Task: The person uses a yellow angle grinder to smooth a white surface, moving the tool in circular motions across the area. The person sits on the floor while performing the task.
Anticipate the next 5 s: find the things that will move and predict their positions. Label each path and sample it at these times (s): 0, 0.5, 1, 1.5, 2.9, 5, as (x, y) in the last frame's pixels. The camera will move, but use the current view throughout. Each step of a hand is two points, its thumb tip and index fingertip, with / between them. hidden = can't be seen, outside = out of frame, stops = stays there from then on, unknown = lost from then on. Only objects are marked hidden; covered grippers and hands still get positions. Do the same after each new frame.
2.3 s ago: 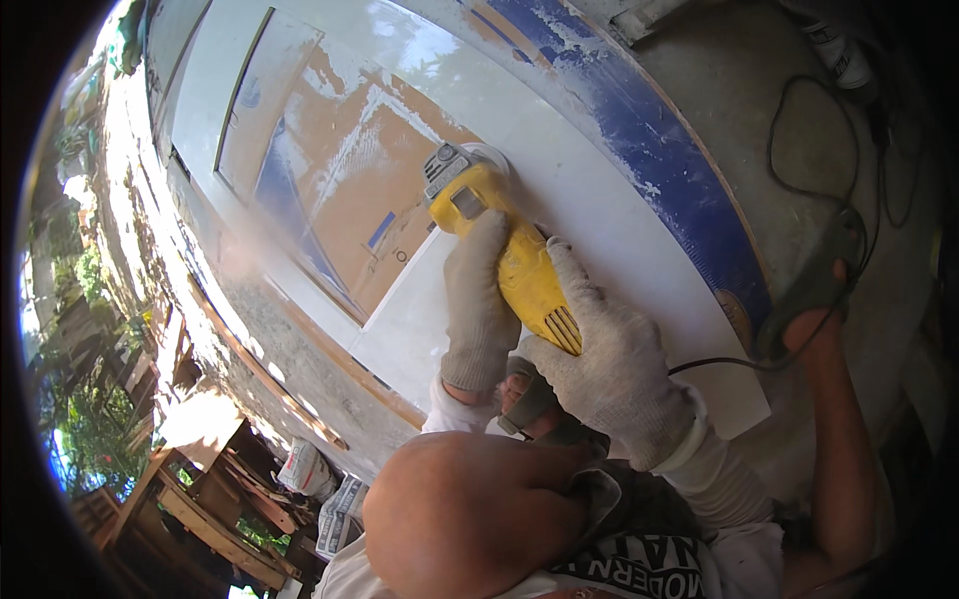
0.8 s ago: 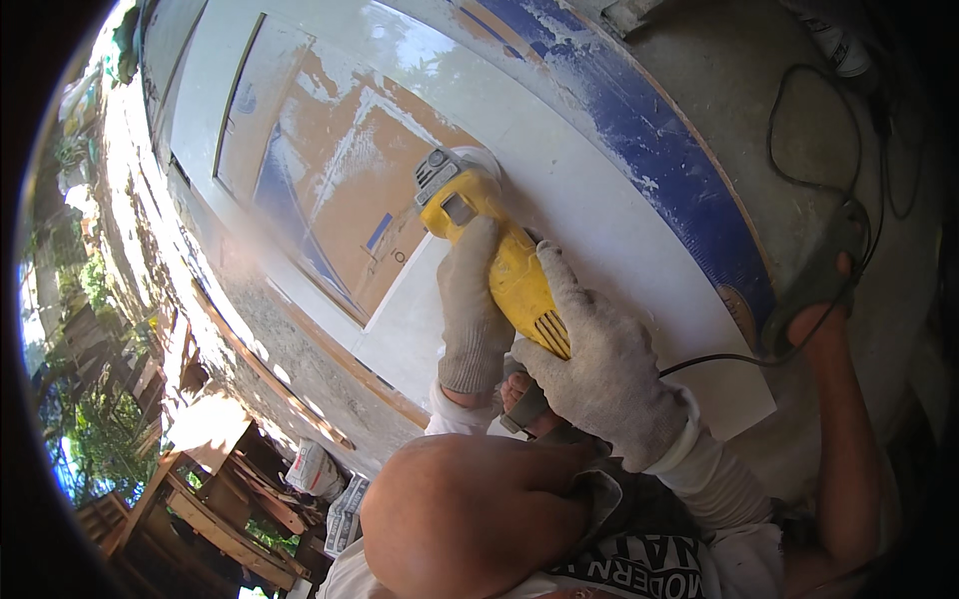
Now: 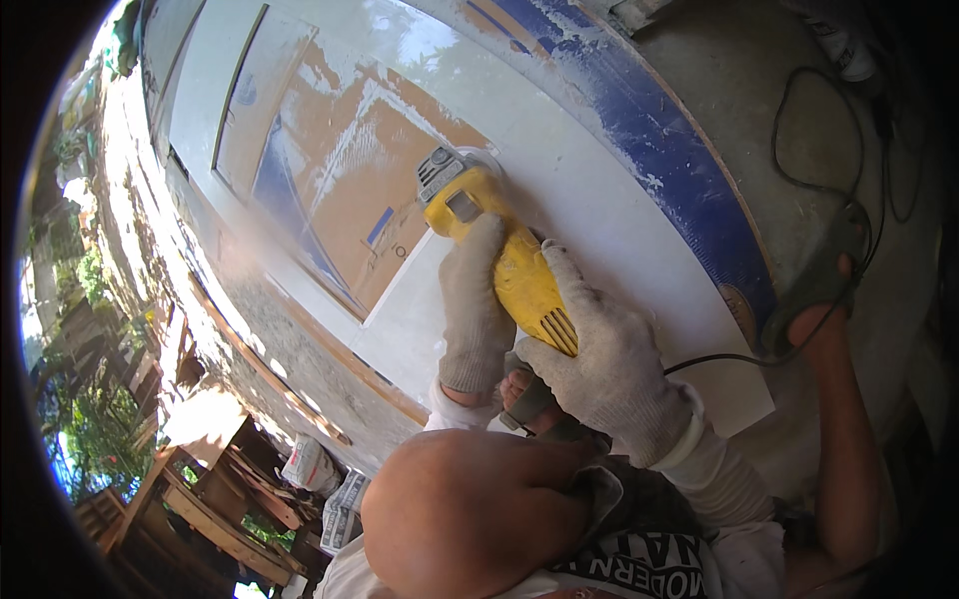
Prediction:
yellow angle grinder: (502, 244) (505, 241) (503, 239) (500, 240) (493, 247) (456, 287)
left hand: (482, 220)/(504, 215) (477, 213)/(501, 209) (475, 211)/(500, 210) (476, 214)/(496, 209) (474, 226)/(499, 220) (436, 267)/(464, 260)
right hand: (530, 345)/(558, 244) (534, 344)/(561, 244) (531, 343)/(559, 245) (526, 342)/(556, 241) (514, 357)/(547, 248) (493, 379)/(508, 283)

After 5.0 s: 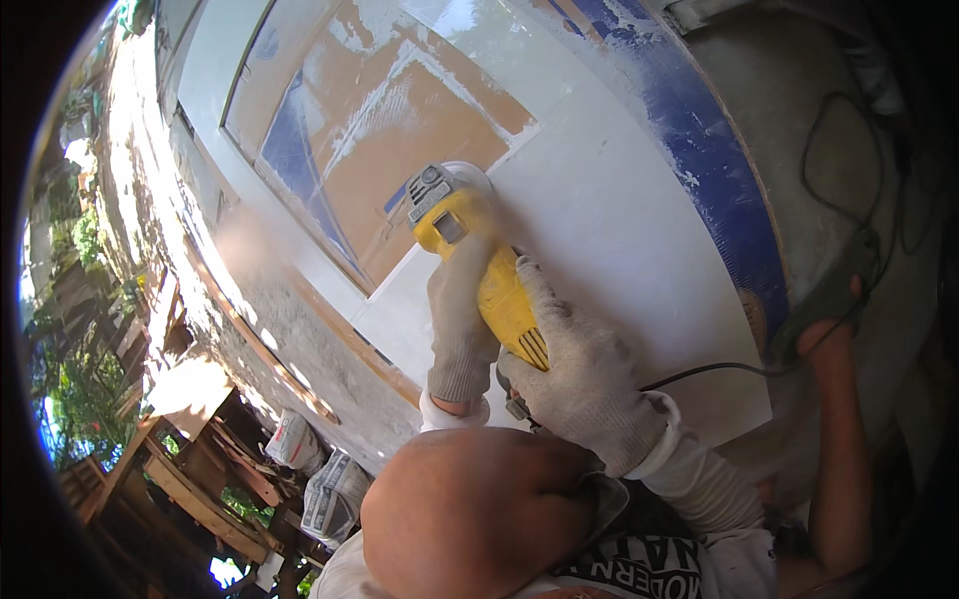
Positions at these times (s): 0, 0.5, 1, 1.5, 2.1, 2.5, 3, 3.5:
yellow angle grinder: (479, 261) (518, 229) (526, 221) (510, 232) (494, 245) (478, 258) (456, 283) (509, 237)
left hand: (460, 237)/(486, 233) (498, 205)/(520, 201) unknown
right hand: (512, 361)/(537, 261) (529, 346)/(574, 238) (535, 335)/(582, 228) (530, 344)/(565, 245) (516, 349)/(547, 253) (504, 362)/(534, 263) (488, 383)/(513, 280) (526, 359)/(572, 253)

